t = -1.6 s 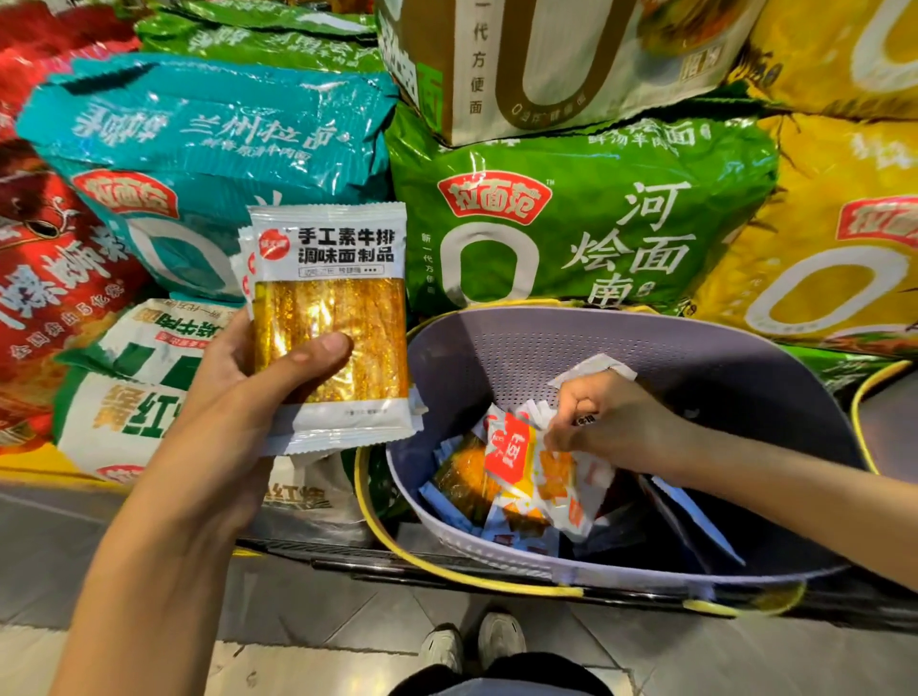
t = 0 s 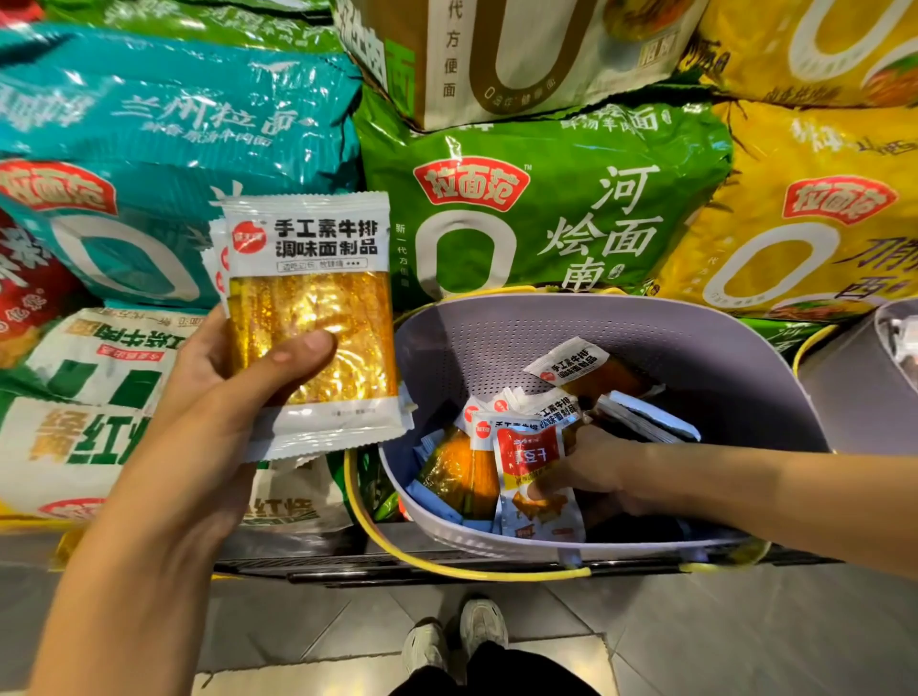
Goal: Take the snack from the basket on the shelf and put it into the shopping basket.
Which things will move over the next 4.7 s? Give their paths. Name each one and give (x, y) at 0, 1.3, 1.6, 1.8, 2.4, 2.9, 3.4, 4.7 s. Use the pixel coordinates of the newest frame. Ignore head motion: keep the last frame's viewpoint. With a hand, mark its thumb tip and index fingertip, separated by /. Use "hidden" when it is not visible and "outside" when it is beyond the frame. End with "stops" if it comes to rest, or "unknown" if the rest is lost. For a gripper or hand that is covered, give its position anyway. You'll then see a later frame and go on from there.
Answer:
stack of orange snack packets with white labels: (313, 324) (454, 351) (469, 475) (560, 690) outside outside outside hidden
red and white dried tofu packets: (534, 476) (607, 368) (734, 495) outside outside hidden hidden hidden
left hand: (340, 358)/(314, 301) (469, 376)/(432, 300) (480, 532)/(482, 394) outside/(589, 641) outside outside outside unknown
right hand: (527, 480)/(537, 468) (606, 367)/(559, 355) (733, 487)/(687, 446) outside outside unknown

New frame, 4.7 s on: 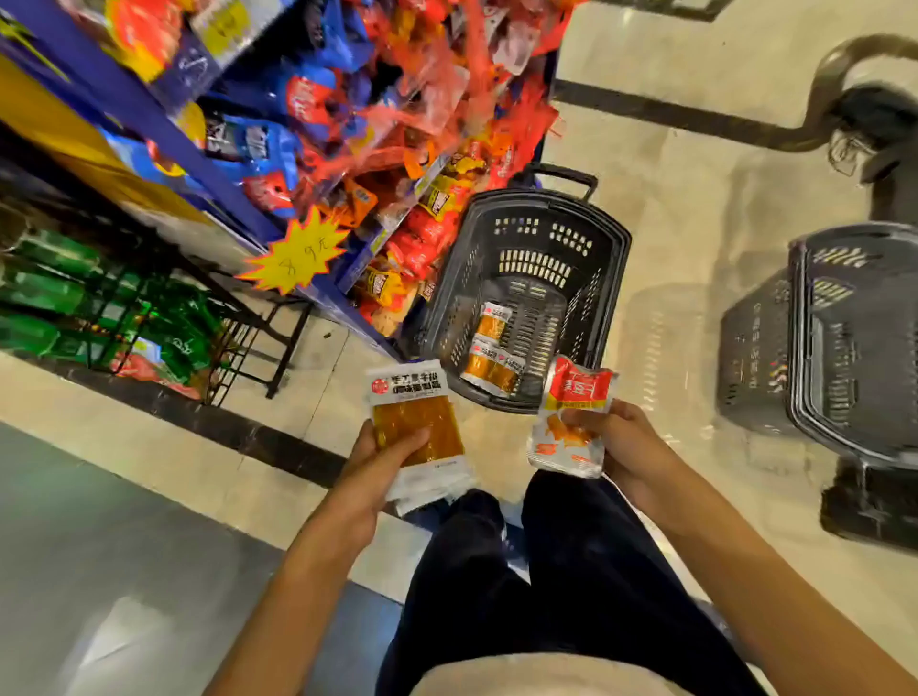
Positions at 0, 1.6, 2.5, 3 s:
stack of orange snack packets with white labels: (419, 433) (490, 322) (493, 315) (493, 315)
red and white dried tofu packets: (572, 418) (536, 369) (562, 341) (589, 410)
left hand: (431, 417)/(417, 395) (507, 331)/(504, 334) (490, 321)/(483, 312) (498, 357)/(501, 343)
right hand: (560, 420)/(557, 404) (531, 367)/(536, 363) (556, 343)/(557, 337) (581, 419)/(586, 409)

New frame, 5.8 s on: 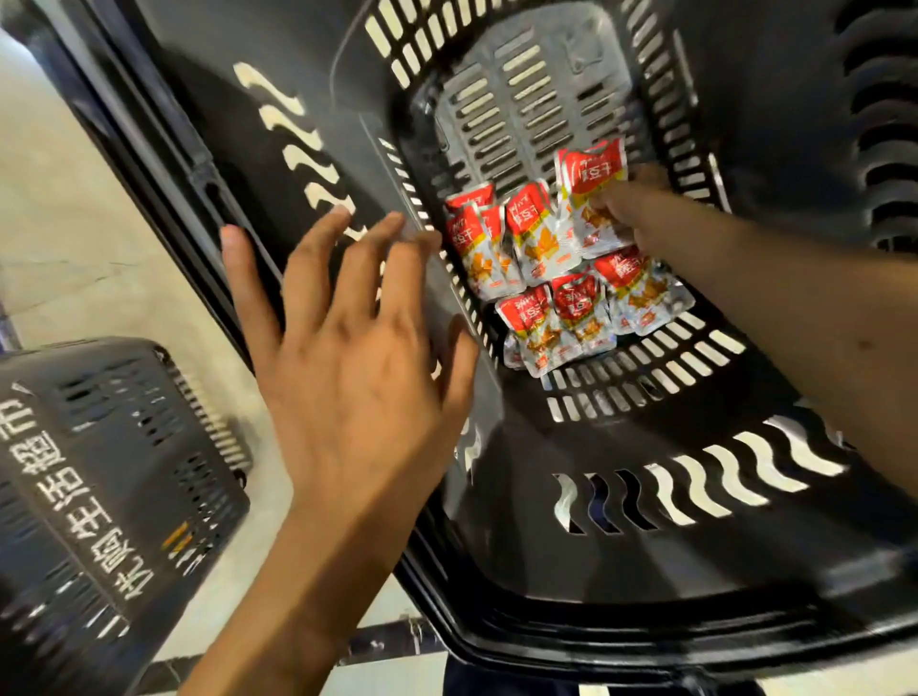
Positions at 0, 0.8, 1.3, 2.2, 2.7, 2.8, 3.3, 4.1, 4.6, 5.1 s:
red and white dried tofu packets: (597, 198) (587, 205) (592, 221) (592, 221) (592, 221) (592, 221) (592, 221) hidden hidden hidden
left hand: (458, 315)/(411, 235) (459, 316)/(419, 253) (445, 333)/(438, 263) unknown
right hand: (591, 197)/(596, 173) (593, 205)/(622, 161) (622, 274)/(630, 236) unknown

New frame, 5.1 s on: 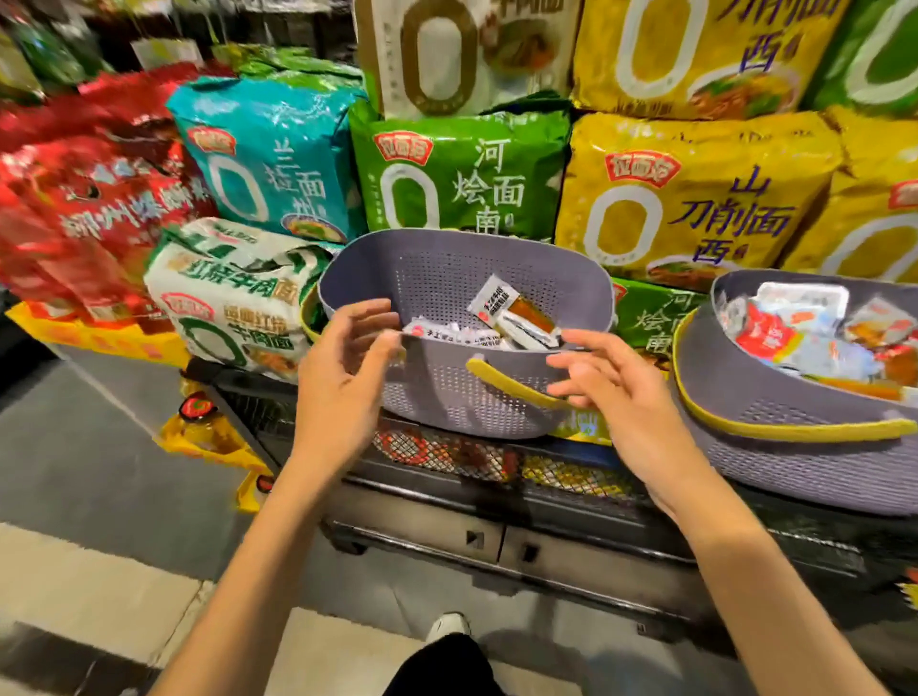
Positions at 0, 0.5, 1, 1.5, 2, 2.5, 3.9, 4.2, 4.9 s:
orange snack packet with white label: (516, 314) (516, 314) (523, 298) (442, 286) (429, 274) (417, 255) (393, 257) (375, 216) (371, 210)
orange snack packet with white label: hidden hidden hidden hidden (519, 283) (437, 250) hidden hidden hidden
orange snack packet with white label: hidden hidden hidden hidden hidden hidden (417, 239) (408, 214) (402, 208)
left hand: (396, 334)/(394, 309) (407, 267)/(409, 255) (409, 237)/(421, 235) (423, 249)/(436, 243) (409, 237)/(425, 225) (425, 245)/(433, 232) (408, 213)/(418, 215) (400, 215)/(394, 201) (395, 208)/(392, 195)
right hand: (563, 361)/(554, 339) (493, 321)/(507, 306) (501, 231)/(499, 242) (464, 229)/(479, 254) (522, 262)/(530, 267) (443, 212)/(455, 203) (421, 222)/(443, 197) (454, 222)/(475, 228) (397, 341)/(408, 302)

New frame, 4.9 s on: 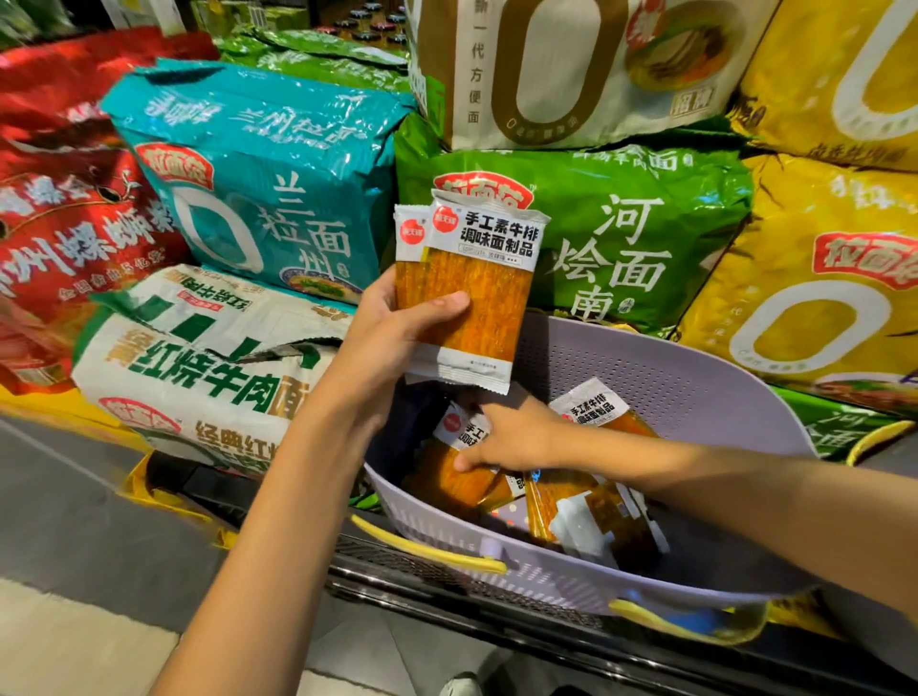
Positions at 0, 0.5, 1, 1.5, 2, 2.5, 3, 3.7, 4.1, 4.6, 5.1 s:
orange snack packet with white label: (410, 265) (404, 265) (412, 271) (415, 274) (409, 270) (406, 268) (388, 258) (386, 254) (388, 258) (393, 256) (398, 255)
orange snack packet with white label: (476, 293) (469, 286) (475, 293) (477, 296) (474, 292) (474, 289) (460, 273) (458, 273) (460, 274) (466, 276) (468, 282)
bunch of orange snack packets with white labels: (605, 416) (629, 419) (619, 434) (581, 438) (592, 402) (494, 476) (522, 424) (550, 397) (483, 474) (451, 461) (473, 449)
left hand: (470, 297)/(457, 266) (462, 290)/(454, 262) (468, 300)/(461, 268) (472, 304)/(466, 271) (476, 300)/(461, 265) (465, 296)/(455, 266) (457, 286)/(445, 252) (461, 285)/(445, 254) stops
right hand: (446, 459)/(455, 389) (602, 406)/(593, 385) (611, 443)/(632, 392) (582, 453)/(581, 420) (564, 412)/(556, 380) (472, 471)/(496, 429) (524, 433)/(527, 391) (537, 407)/(530, 373) (474, 490)/(496, 476) (437, 467)/(489, 425) (449, 447)/(460, 433)

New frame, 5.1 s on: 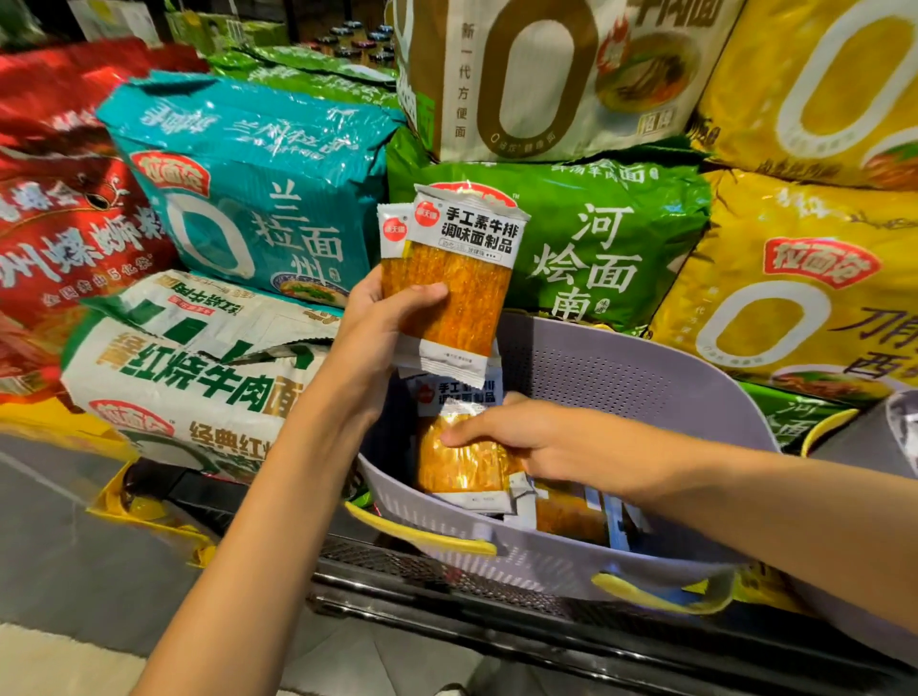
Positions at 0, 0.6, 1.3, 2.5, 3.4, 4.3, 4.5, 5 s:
orange snack packet with white label: (458, 284) (482, 370) outside hidden hidden hidden hidden hidden
bunch of orange snack packets with white labels: (463, 442) (746, 443) outside hidden hidden hidden hidden hidden
left hand: (448, 287)/(439, 264) (468, 357)/(488, 358) outside unknown
right hand: (439, 443)/(449, 431) (717, 411)/(732, 377) outside unknown

